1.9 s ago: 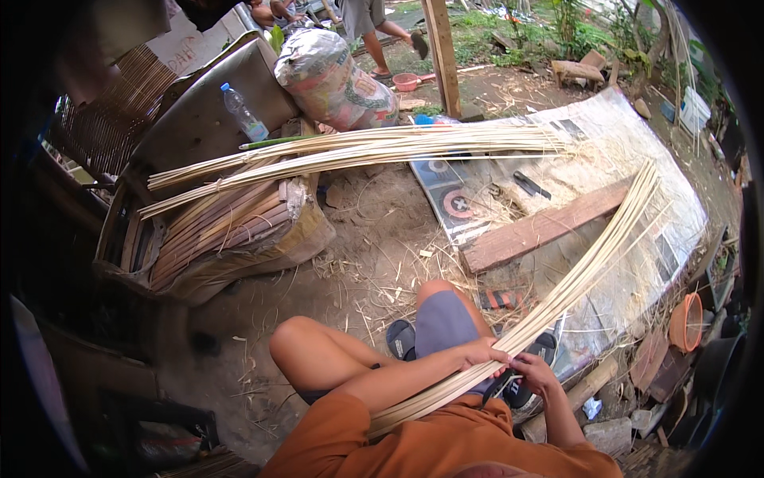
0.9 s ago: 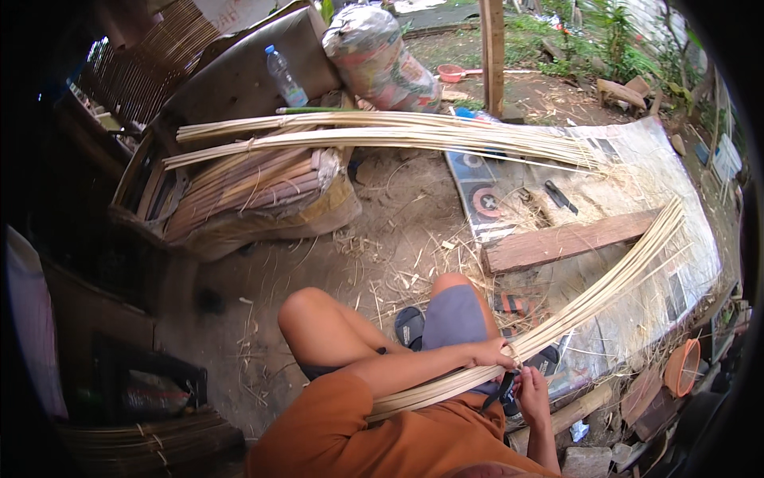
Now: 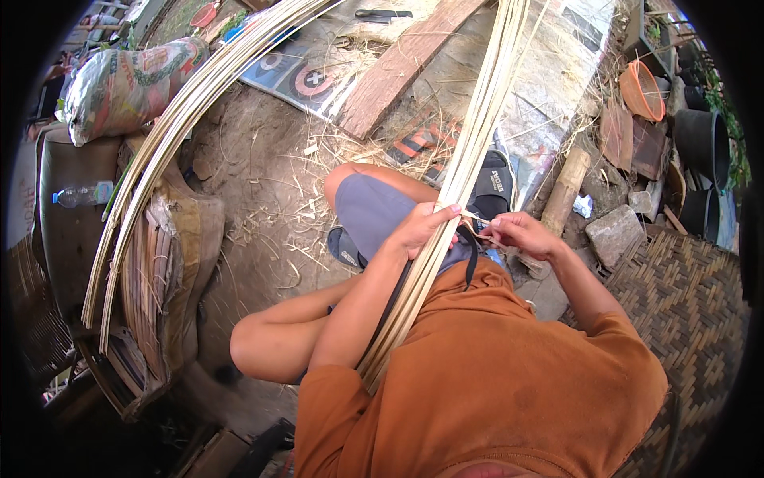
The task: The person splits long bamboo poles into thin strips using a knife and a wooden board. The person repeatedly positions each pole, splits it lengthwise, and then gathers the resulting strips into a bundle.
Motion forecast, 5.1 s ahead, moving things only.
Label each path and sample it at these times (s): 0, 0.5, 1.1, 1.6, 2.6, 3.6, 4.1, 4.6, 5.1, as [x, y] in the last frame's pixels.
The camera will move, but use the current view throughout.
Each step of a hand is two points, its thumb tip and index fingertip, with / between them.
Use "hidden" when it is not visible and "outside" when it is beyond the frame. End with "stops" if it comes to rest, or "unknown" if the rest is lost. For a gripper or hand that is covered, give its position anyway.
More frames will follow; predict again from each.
bundle of long bamboo strips: [466, 170] [467, 168] [456, 157] [463, 162] [465, 158] [468, 149] [466, 154] [469, 145] [470, 147]
left hand: [458, 208]/[460, 217] [462, 205]/[465, 210] [456, 197]/[455, 202] [462, 198]/[463, 199] [461, 194]/[463, 204] [463, 193]/[460, 198] [451, 209]/[454, 200] [447, 207]/[449, 197] [445, 205]/[446, 196]
right hand: [495, 222]/[488, 232] [479, 244]/[480, 230] [487, 228]/[481, 220] [484, 212]/[488, 214] [469, 221]/[470, 229] [470, 183]/[465, 177] [475, 189]/[478, 189] [464, 186]/[464, 181] [463, 200]/[464, 198]

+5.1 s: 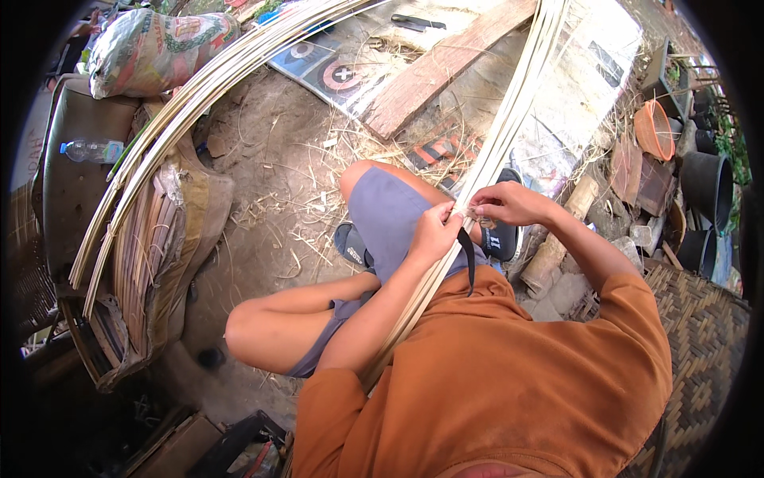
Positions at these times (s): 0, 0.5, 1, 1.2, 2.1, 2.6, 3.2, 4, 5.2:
bundle of long bamboo strips: [489, 161] [488, 159] [488, 159] [497, 153] [459, 36] [253, 72] [137, 217] outside outside
left hand: [459, 213]/[460, 205] [461, 216]/[457, 203] [464, 218]/[454, 202] [474, 226]/[454, 202] [255, 353]/[234, 340] [238, 392]/[227, 390] [153, 321]/[135, 321] [284, 198]/[265, 159] [481, 240]/[522, 193]
right hand: [479, 210]/[479, 209] [476, 204]/[474, 201] [474, 210]/[474, 205] [469, 209]/[471, 207] [397, 50]/[369, 52] [253, 109]/[238, 120] [302, 122]/[302, 135] [494, 166]/[487, 170] [502, 218]/[496, 213]

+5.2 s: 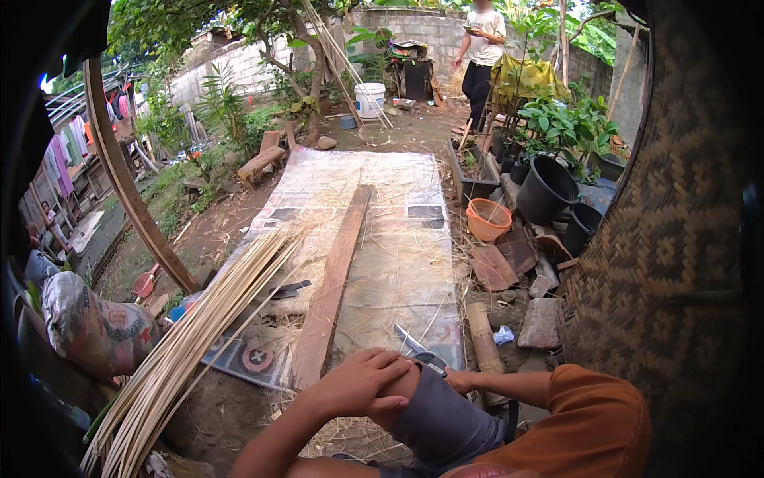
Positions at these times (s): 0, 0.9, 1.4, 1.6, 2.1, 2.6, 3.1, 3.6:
left hand: [407, 404]/[410, 361] [403, 402]/[410, 362] [326, 391]/[332, 380] [325, 397]/[332, 391] [357, 403]/[358, 392] [352, 406]/[354, 390] stops
right hand: [438, 387]/[433, 388] [435, 383]/[426, 383] [423, 304]/[411, 295] [418, 307]/[392, 291] [380, 378]/[362, 368] [377, 397]/[362, 386] stops

